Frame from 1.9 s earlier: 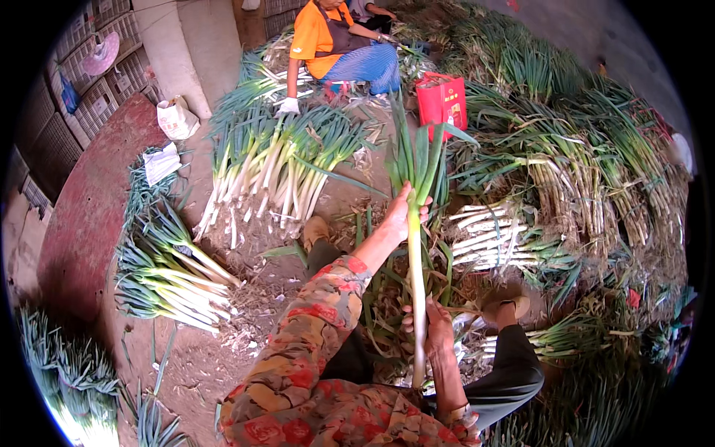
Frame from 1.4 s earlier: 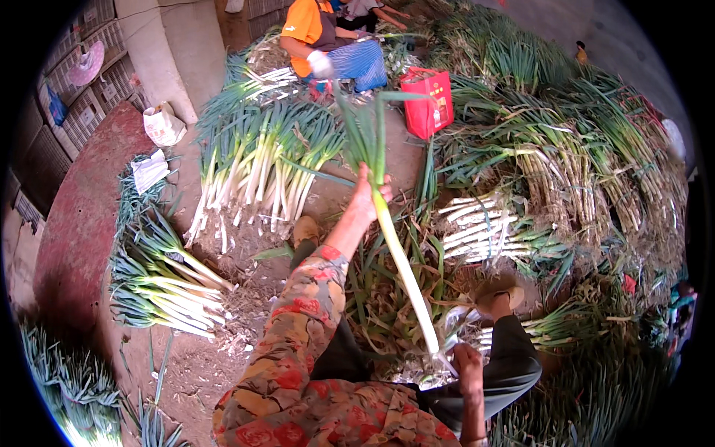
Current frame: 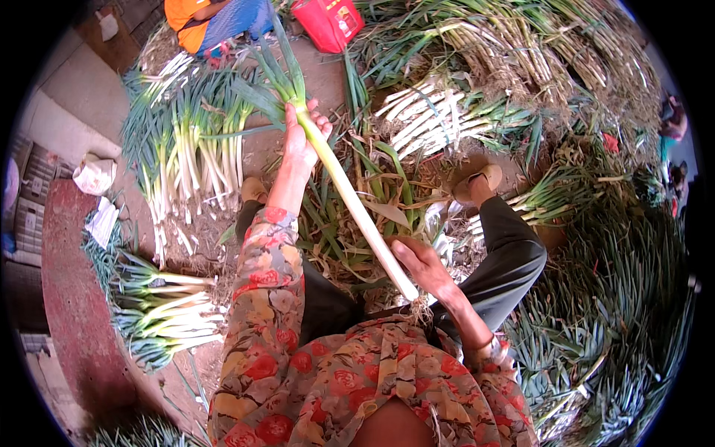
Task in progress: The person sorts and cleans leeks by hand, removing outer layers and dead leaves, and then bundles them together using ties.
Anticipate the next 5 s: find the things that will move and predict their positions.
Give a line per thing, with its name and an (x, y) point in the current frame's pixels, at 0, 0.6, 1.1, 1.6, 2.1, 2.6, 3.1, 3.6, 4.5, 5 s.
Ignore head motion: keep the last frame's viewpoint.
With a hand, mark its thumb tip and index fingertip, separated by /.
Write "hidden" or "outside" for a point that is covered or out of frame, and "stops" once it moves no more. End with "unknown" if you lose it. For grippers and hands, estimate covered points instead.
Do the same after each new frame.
long leek with fanned green leaves: (333, 168) (351, 184) (361, 180) (342, 185) (341, 173) (390, 193) (350, 220) (195, 93) hidden hidden
left hand: (287, 105)/(315, 104) (329, 116)/(352, 125) (344, 124)/(362, 137) (302, 116)/(325, 124) (325, 115)/(328, 122) (400, 244)/(400, 246) (311, 326)/(296, 310) (192, 211)/(196, 215) (364, 203)/(374, 182) (352, 238)/(364, 214)
right hand: (394, 246)/(389, 243) (391, 197)/(394, 204) (383, 216)/(386, 216) (450, 283)/(456, 286) (429, 286)/(440, 262) (397, 259)/(387, 272) (397, 153)/(371, 162) (203, 66)/(217, 55) (359, 220)/(359, 217) (363, 186)/(369, 189)

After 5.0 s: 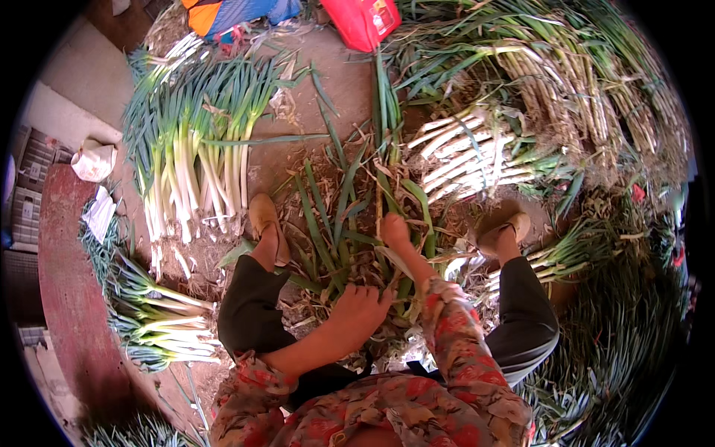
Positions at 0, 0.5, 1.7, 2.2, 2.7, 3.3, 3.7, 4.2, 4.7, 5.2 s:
slender curved leek: (380, 201) (378, 191) (398, 243) (445, 226) (463, 216) (370, 255) (371, 255) (376, 256) (377, 254) (334, 240)
left hand: (367, 317)/(383, 293) (363, 285)/(355, 278) (388, 195)/(382, 195) (312, 430)/(322, 423) (382, 271)/(380, 261) (330, 167)/(359, 202) (334, 180)/(367, 214) (349, 190)/(378, 221) (347, 187)/(384, 208) (278, 142)/(295, 164)
right hand: (378, 222)/(386, 226) (378, 212)/(371, 219) (415, 343)/(409, 326) (448, 248)/(432, 253) (458, 303)/(444, 304) (379, 325)/(396, 305) (382, 279)/(385, 274) (393, 275)/(396, 269) (400, 268)/(400, 262) (438, 321)/(434, 311)

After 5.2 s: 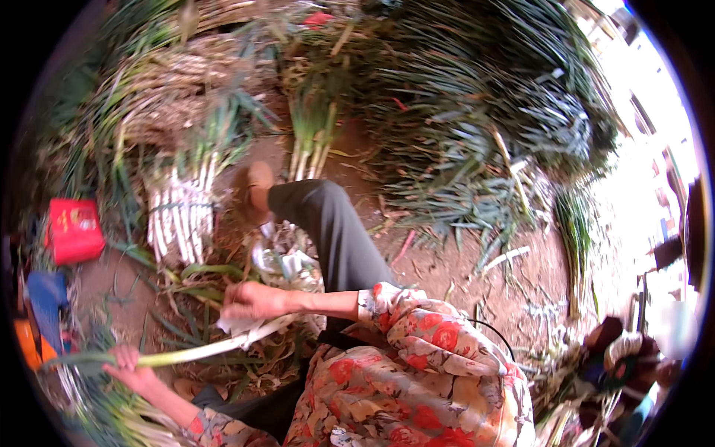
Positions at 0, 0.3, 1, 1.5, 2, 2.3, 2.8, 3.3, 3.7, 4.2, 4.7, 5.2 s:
slender curved leek: (179, 356) (148, 360) (154, 376) (167, 363) (174, 351) (162, 353) (170, 330) (175, 329) (178, 324) (146, 354) (145, 400) (166, 369)
long green outer leek leaf: hidden hidden hidden hidden hidden hidden hidden (144, 244) (209, 242) (255, 320) (247, 324) (273, 297)
left hand: (102, 363)/(115, 360) (97, 355)/(99, 343) (99, 388)/(105, 378) (109, 362)/(112, 357) (109, 359)/(110, 348) (103, 348)/(104, 330) (122, 325)/(126, 307) (131, 310)/(137, 301) (122, 315)/(137, 311) (89, 379)/(95, 372) (78, 421)/(84, 418) (103, 372)/(107, 361)
right hand: (230, 316)/(231, 312) (256, 343)/(258, 336) (266, 295)/(260, 282) (238, 334)/(238, 338) (258, 331)/(254, 339) (283, 340)/(280, 342) (137, 317)/(143, 314) (140, 295)/(144, 307) (182, 281)/(181, 294) (292, 287)/(297, 280) (234, 331)/(221, 311) (241, 349)/(232, 339)

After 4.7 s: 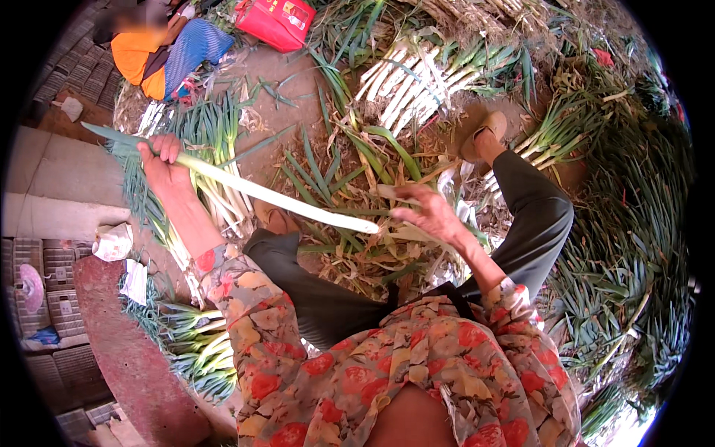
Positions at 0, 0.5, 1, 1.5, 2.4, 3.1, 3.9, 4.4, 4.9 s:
slender curved leek: (240, 184) (303, 183) (315, 184) (305, 192) (362, 179) (316, 161) (271, 199) (256, 228) (267, 234)
long green outer leek leaf: (374, 212) (417, 214) stops
left hand: (140, 143)/(152, 146) (232, 129)/(248, 124) (237, 123)/(258, 129) (216, 132)/(244, 146) (312, 87)/(318, 111) (264, 123)/(285, 129) (210, 176)/(229, 174) (209, 216)/(226, 214) (204, 226)/(224, 227)
right hand: (399, 219)/(401, 192) (396, 240)/(395, 223) (406, 234)/(404, 229) (408, 243)/(405, 234) (425, 249)/(424, 249) (423, 230)/(414, 237) (371, 269)/(369, 258) (357, 287)/(363, 282) (397, 230)/(396, 222)

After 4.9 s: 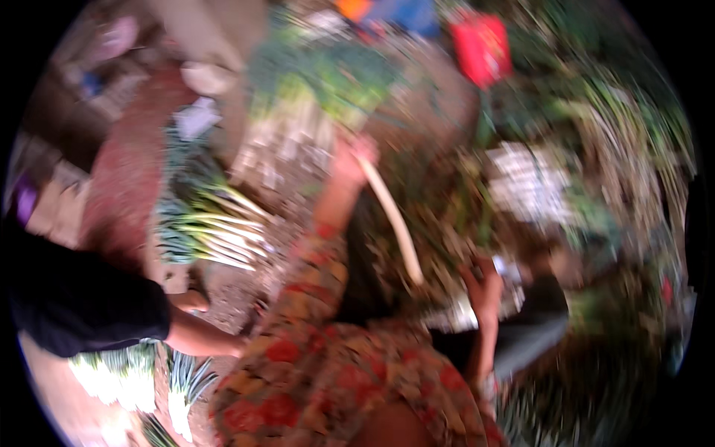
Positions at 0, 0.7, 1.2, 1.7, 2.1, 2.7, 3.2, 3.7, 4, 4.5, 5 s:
slender curved leek: (374, 179) (418, 180) (420, 192) (425, 160) (426, 181) (430, 185) (424, 194) (429, 193) (462, 186) (373, 25) hidden
left hand: (337, 126)/(353, 142) (405, 120)/(420, 125) (414, 128)/(423, 138) (420, 134)/(432, 138) (418, 131)/(428, 138) (428, 135)/(431, 142) (425, 137)/(419, 142) (431, 141)/(427, 147) (465, 240)/(464, 230) (358, 93)/(356, 83) (375, 166)/(388, 153)
right hand: (466, 268)/(471, 262) (438, 295)/(447, 287) (430, 299)/(438, 295) (431, 292)/(450, 285) (440, 294)/(456, 292) (450, 296)/(462, 293) (474, 302)/(484, 294) (445, 302)/(454, 295) (446, 299)/(454, 299) (451, 301)/(457, 292) (457, 229)/(461, 227)

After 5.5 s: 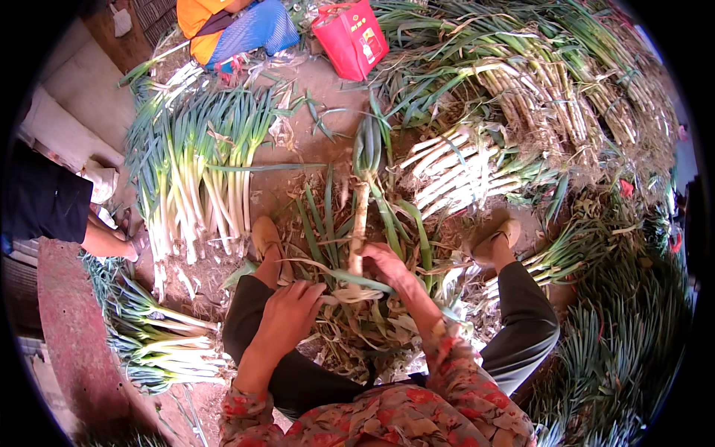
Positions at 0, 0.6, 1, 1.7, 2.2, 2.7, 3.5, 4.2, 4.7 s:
thick leek with broad green leaves: (361, 212) (454, 275) (482, 230) (367, 221) (360, 223) (338, 202) (321, 227) (326, 236) (312, 226)
left hand: (320, 301)/(323, 286) (387, 209)/(358, 182) (417, 252)/(422, 255) (358, 170)/(353, 166) (355, 175)/(324, 167) (250, 144)/(276, 134) (245, 163)/(291, 141) (257, 163)/(306, 145) (221, 151)/(253, 133)
right hand: (360, 252)/(355, 254) (470, 385)/(479, 355) (475, 342)/(484, 310) (412, 327)/(421, 304) (405, 233)/(391, 237) (516, 383)/(522, 386) (326, 228)/(322, 228) (330, 268)/(333, 254) (449, 346)/(451, 347)

